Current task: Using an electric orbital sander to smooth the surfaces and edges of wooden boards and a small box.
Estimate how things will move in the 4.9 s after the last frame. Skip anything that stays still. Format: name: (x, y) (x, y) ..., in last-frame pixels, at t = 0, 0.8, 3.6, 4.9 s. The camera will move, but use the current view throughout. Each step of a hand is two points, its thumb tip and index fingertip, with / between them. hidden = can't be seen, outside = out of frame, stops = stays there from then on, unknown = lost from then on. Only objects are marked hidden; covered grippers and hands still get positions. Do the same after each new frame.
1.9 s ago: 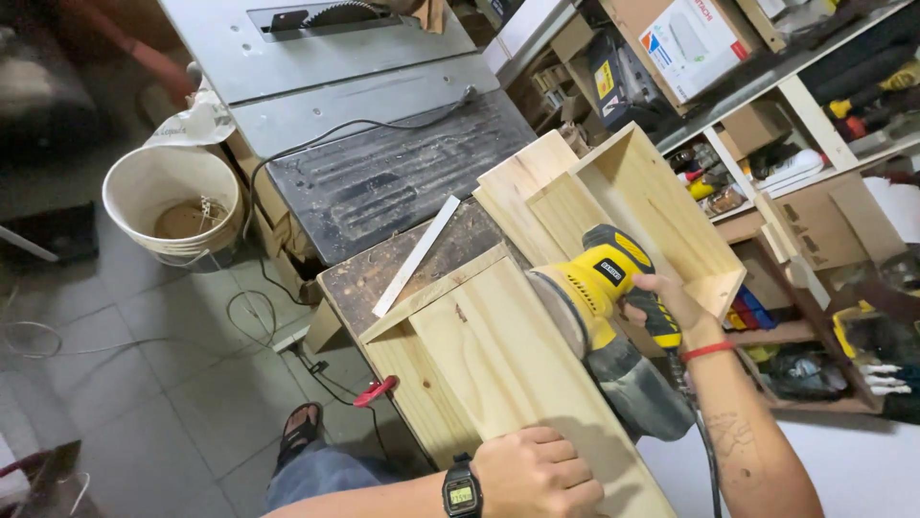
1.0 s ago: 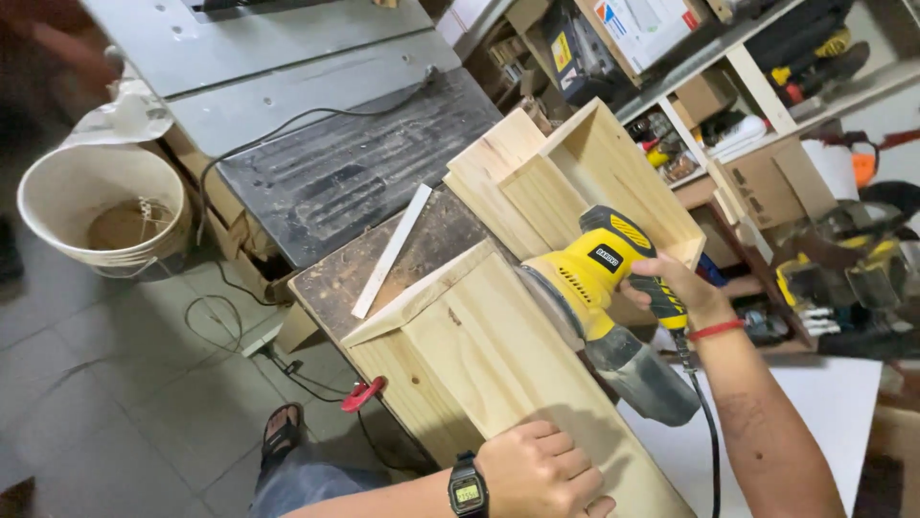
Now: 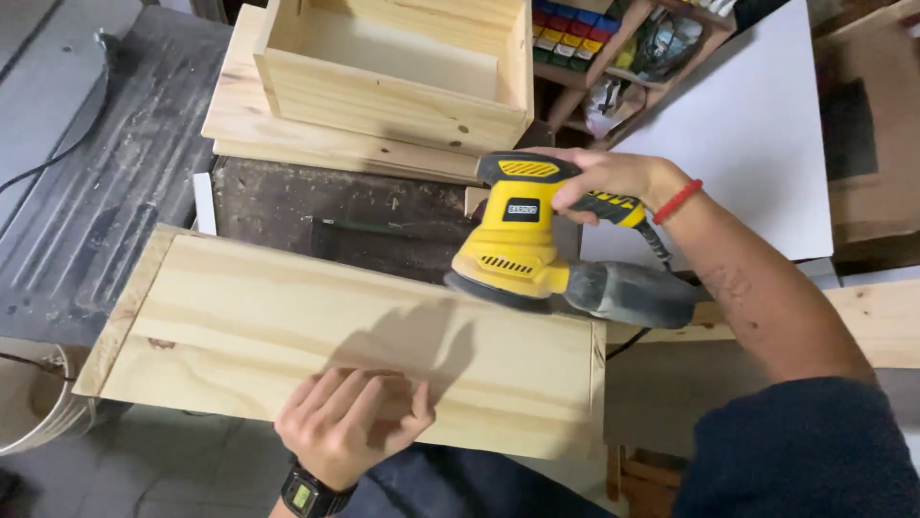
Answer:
yellow and black orbital sander: (517, 230) (566, 279) (547, 288) (302, 202)
left hand: (425, 380)/(395, 399) (431, 403)/(406, 411) outside unknown
right hand: (555, 206)/(501, 174) (601, 285)/(552, 173) (614, 315)/(566, 203) (346, 222)/(288, 73)

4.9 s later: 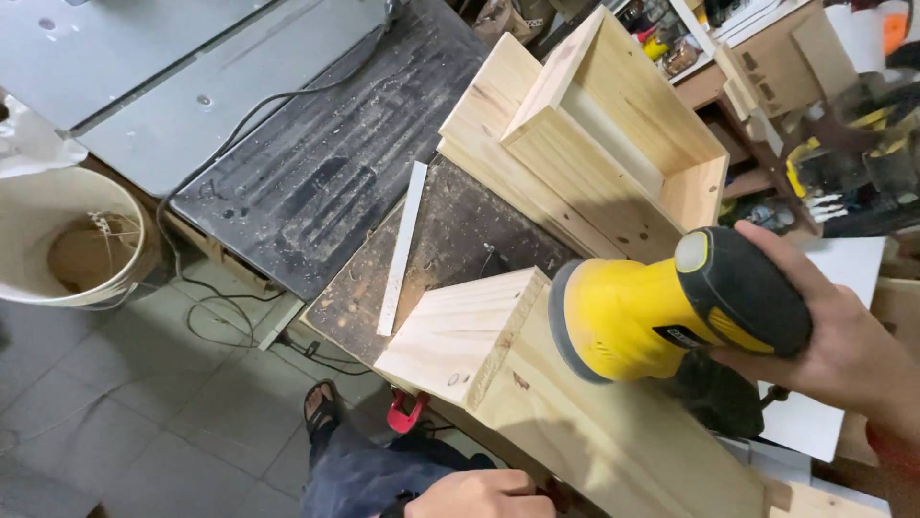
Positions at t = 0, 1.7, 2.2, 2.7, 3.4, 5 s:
yellow and black orbital sander: (668, 314) (650, 288) (664, 303) (679, 311) (569, 198) outside
right hand: (723, 360)/(738, 226) (715, 341)/(712, 190) (723, 344)/(716, 203) (739, 349)/(730, 212) (616, 194)/(555, 86) outside

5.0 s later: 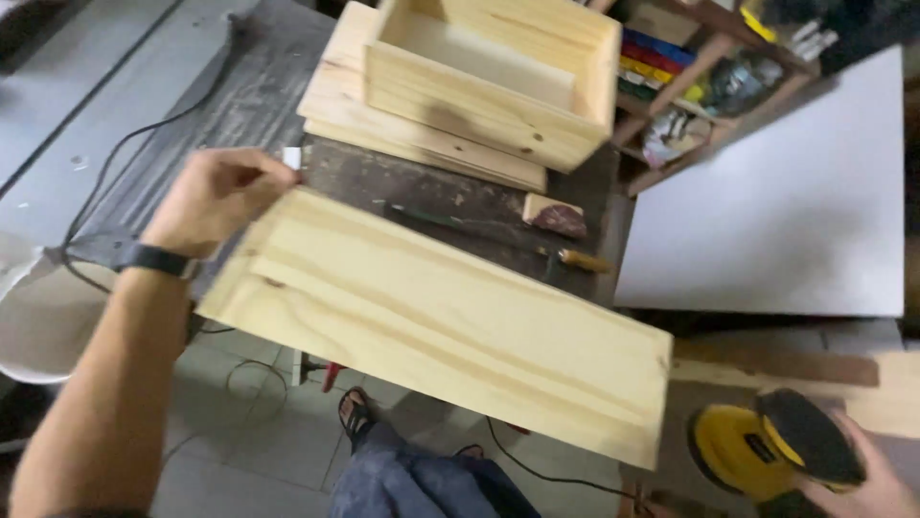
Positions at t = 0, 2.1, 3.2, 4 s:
yellow and black orbital sander: (766, 449) (537, 136) (392, 128) (421, 128)
left hand: (284, 185)/(291, 187) (225, 288)/(224, 252) (214, 291)/(199, 293) (189, 305)/(191, 285)
right hand: (793, 484)/(829, 419) (576, 166)/(578, 8) (417, 96)/(407, 63) (444, 95)/(456, 133)

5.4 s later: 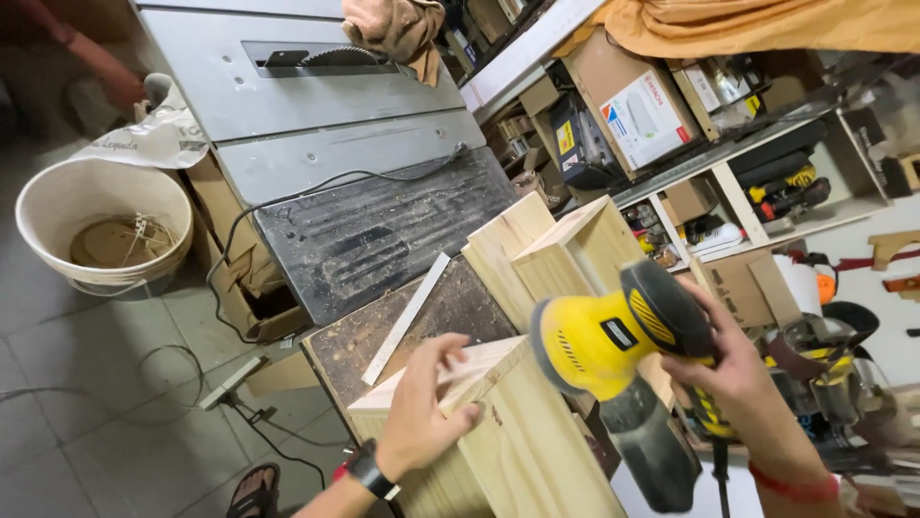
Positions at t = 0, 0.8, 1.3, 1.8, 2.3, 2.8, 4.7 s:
yellow and black orbital sander: (615, 338) outside outside outside outside outside outside
left hand: (479, 400)/(472, 350) (513, 319)/(516, 327) unknown

